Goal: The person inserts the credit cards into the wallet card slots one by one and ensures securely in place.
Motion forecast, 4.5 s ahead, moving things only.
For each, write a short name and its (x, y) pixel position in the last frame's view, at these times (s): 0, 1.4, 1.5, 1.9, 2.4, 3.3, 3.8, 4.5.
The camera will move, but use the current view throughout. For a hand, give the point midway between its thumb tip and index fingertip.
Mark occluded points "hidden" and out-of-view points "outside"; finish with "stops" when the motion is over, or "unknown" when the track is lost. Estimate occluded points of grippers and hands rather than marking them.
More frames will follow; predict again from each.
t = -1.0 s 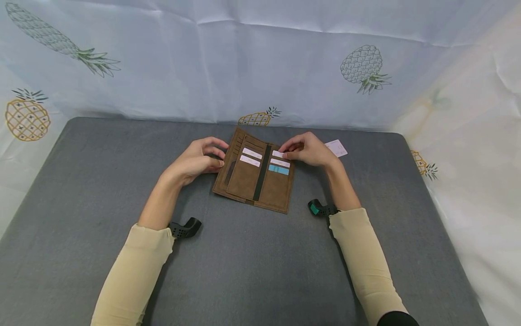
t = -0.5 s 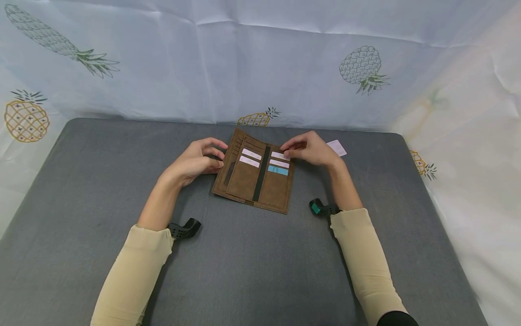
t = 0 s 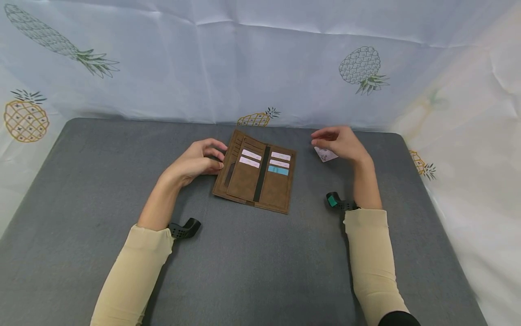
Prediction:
pink patterned card: (326, 152) (323, 137) (318, 135) (288, 134) (271, 137) (265, 140) (264, 144) (260, 150)
right hand: (314, 139) (330, 128) (325, 125) (297, 126) (280, 129) (270, 133) (266, 139) (261, 149)

